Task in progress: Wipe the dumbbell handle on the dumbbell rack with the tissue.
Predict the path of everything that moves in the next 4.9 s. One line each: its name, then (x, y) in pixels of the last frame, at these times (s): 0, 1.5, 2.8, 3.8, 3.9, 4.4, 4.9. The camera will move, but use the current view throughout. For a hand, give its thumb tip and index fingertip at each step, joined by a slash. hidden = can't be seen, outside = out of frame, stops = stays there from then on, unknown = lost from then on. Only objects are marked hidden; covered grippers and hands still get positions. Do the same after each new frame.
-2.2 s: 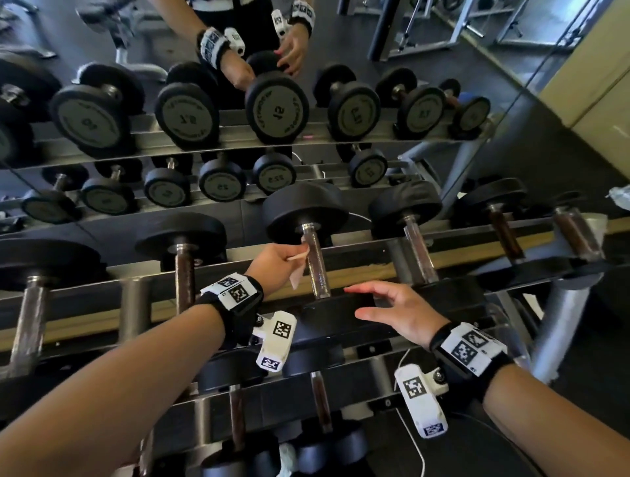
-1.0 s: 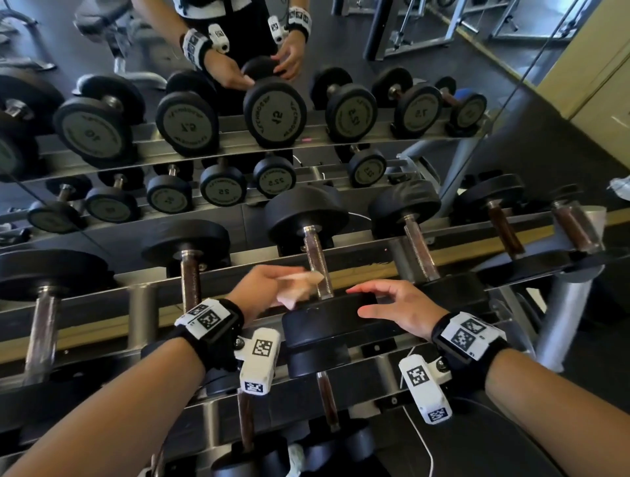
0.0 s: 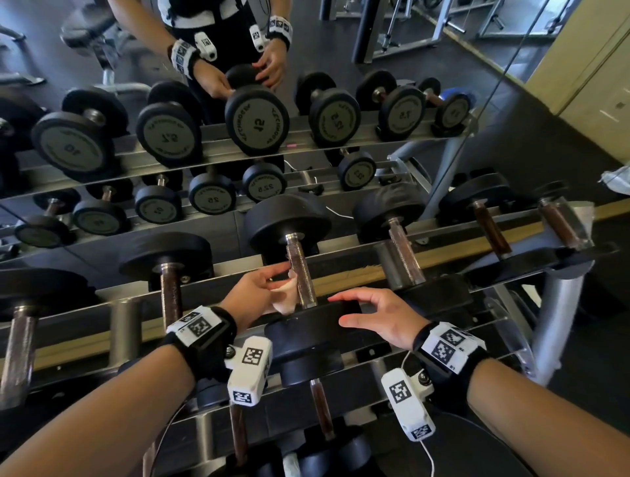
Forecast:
small stained white tissue: (286, 294) (278, 271) (381, 252) (404, 258) (406, 265) (378, 252) (391, 245)
left hand: (284, 301)/(292, 269) (275, 272)/(285, 258) (380, 247)/(376, 238) (409, 267)/(417, 264) (414, 273)/(418, 273) (377, 244)/(371, 235) (398, 251)/(397, 242)
right hand: (339, 322)/(330, 300) (341, 322)/(332, 300) (455, 282)/(448, 267) (455, 291)/(447, 276) (455, 292)/(447, 277) (458, 290)/(449, 276) (459, 289)/(449, 276)

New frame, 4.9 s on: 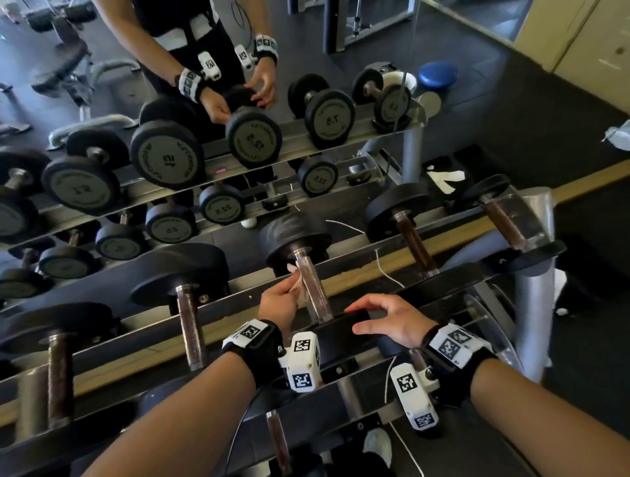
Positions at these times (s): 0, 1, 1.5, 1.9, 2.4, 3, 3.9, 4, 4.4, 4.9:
small stained white tissue: (295, 280) (298, 283) (294, 274) (295, 289) (282, 296) (300, 291) (311, 297) (313, 304) (286, 270) (305, 269)
left hand: (301, 288)/(304, 275) (301, 285)/(303, 275) (298, 282)/(293, 262) (288, 298)/(281, 279) (285, 286)/(289, 293) (301, 277)/(304, 272) (313, 307)/(321, 294) (316, 314)/(325, 303) (278, 275)/(284, 263) (304, 286)/(317, 277)

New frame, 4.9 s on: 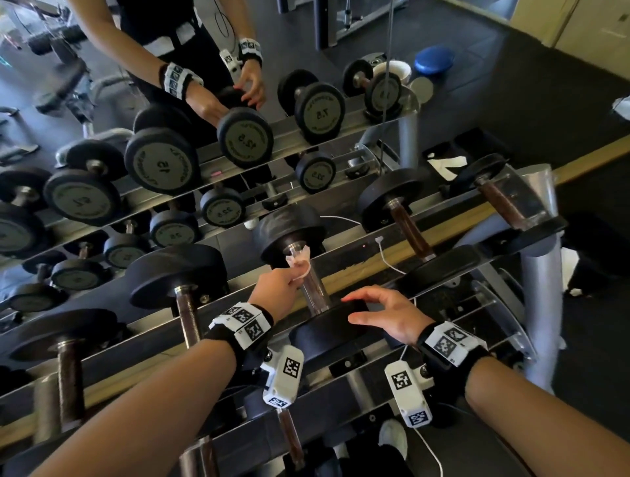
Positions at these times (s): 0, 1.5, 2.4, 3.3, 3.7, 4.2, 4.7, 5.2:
small stained white tissue: (299, 263) (313, 307) (310, 288) (296, 282) (302, 275) (304, 281) (282, 266) (298, 269)
left hand: (299, 279)/(312, 270) (299, 305)/(313, 307) (301, 305)/(320, 294) (283, 279)/(295, 276) (288, 275)/(294, 274) (299, 280)/(289, 270) (278, 267)/(275, 265) (296, 273)/(303, 273)
right hand: (348, 320)/(343, 303) (349, 319)/(343, 303) (351, 320)/(343, 303) (294, 289)/(300, 265) (292, 291)/(309, 252) (304, 286)/(303, 277) (338, 300)/(340, 290) (346, 308)/(342, 300)

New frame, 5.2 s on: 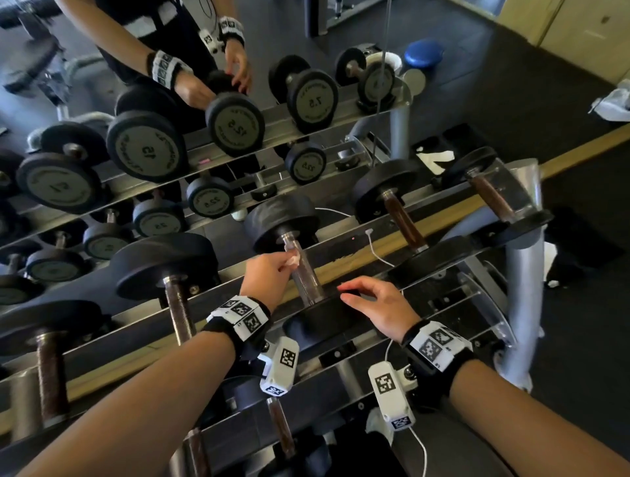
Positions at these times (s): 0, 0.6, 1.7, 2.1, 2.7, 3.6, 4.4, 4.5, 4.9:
small stained white tissue: (292, 259) (273, 254) (288, 246) (304, 274) (292, 254) (301, 274) (308, 249) (312, 259) (320, 230)
left hand: (291, 263)/(298, 263) (273, 254)/(272, 251) (292, 249)/(295, 248) (301, 285)/(314, 275) (285, 260)/(301, 253) (290, 270)/(293, 269) (298, 315)/(285, 309) (299, 316)/(289, 313) (299, 316)/(293, 315)
right hand: (342, 298)/(337, 290) (343, 297)/(338, 290) (344, 298)/(339, 291) (343, 298)/(339, 291) (345, 298)/(340, 291) (311, 283)/(310, 262) (308, 251)/(303, 250) (309, 259)/(307, 263) (325, 229)/(318, 227)

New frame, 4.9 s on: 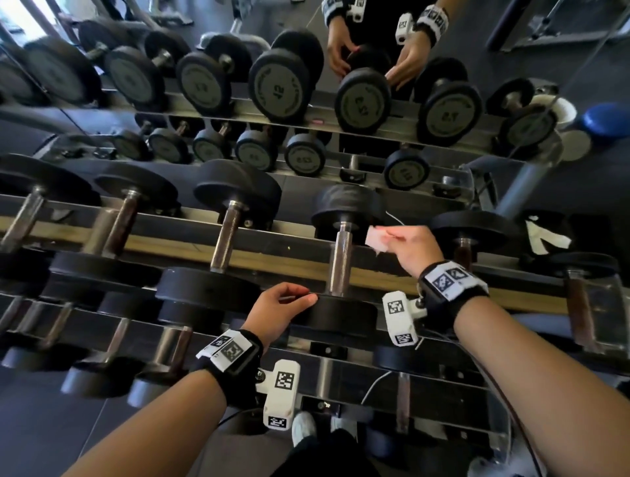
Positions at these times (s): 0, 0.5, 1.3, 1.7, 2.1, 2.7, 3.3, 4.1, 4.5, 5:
small stained white tissue: (377, 238) (361, 266) (347, 266) (347, 273) (385, 276) (500, 265) (483, 279) (484, 276) (488, 309) (475, 259)
left hand: (314, 298)/(309, 294) (315, 299)/(309, 296) (317, 297)/(308, 297) (315, 297)/(309, 297) (319, 296)/(312, 284) (456, 314)/(437, 301) (473, 325)/(433, 312) (458, 322)/(431, 312) stops
right hand: (382, 240)/(377, 234) (361, 271)/(354, 262) (347, 273)/(342, 264) (353, 271)/(345, 264) (390, 277)/(378, 271) (510, 264)/(498, 259) (481, 284)/(475, 282) (481, 278)/(478, 279) (488, 312)/(479, 311) (482, 272)/(463, 263)

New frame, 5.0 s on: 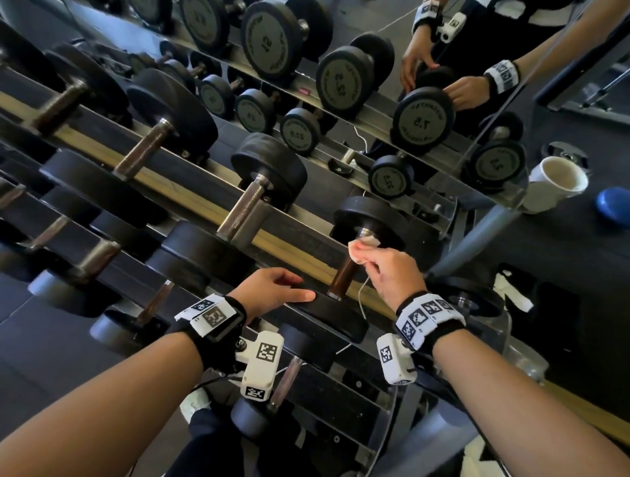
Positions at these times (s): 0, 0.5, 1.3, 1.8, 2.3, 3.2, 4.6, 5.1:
small stained white tissue: (361, 248) (360, 243) (338, 261) hidden hidden hidden (374, 253) (373, 261)
right hand: (363, 262)/(350, 249) (369, 265)/(352, 248) (354, 280)/(335, 273) (355, 268)/(330, 264) (359, 258)/(338, 249) (334, 285)/(325, 289) (375, 248)/(376, 242) (371, 258)/(369, 249)

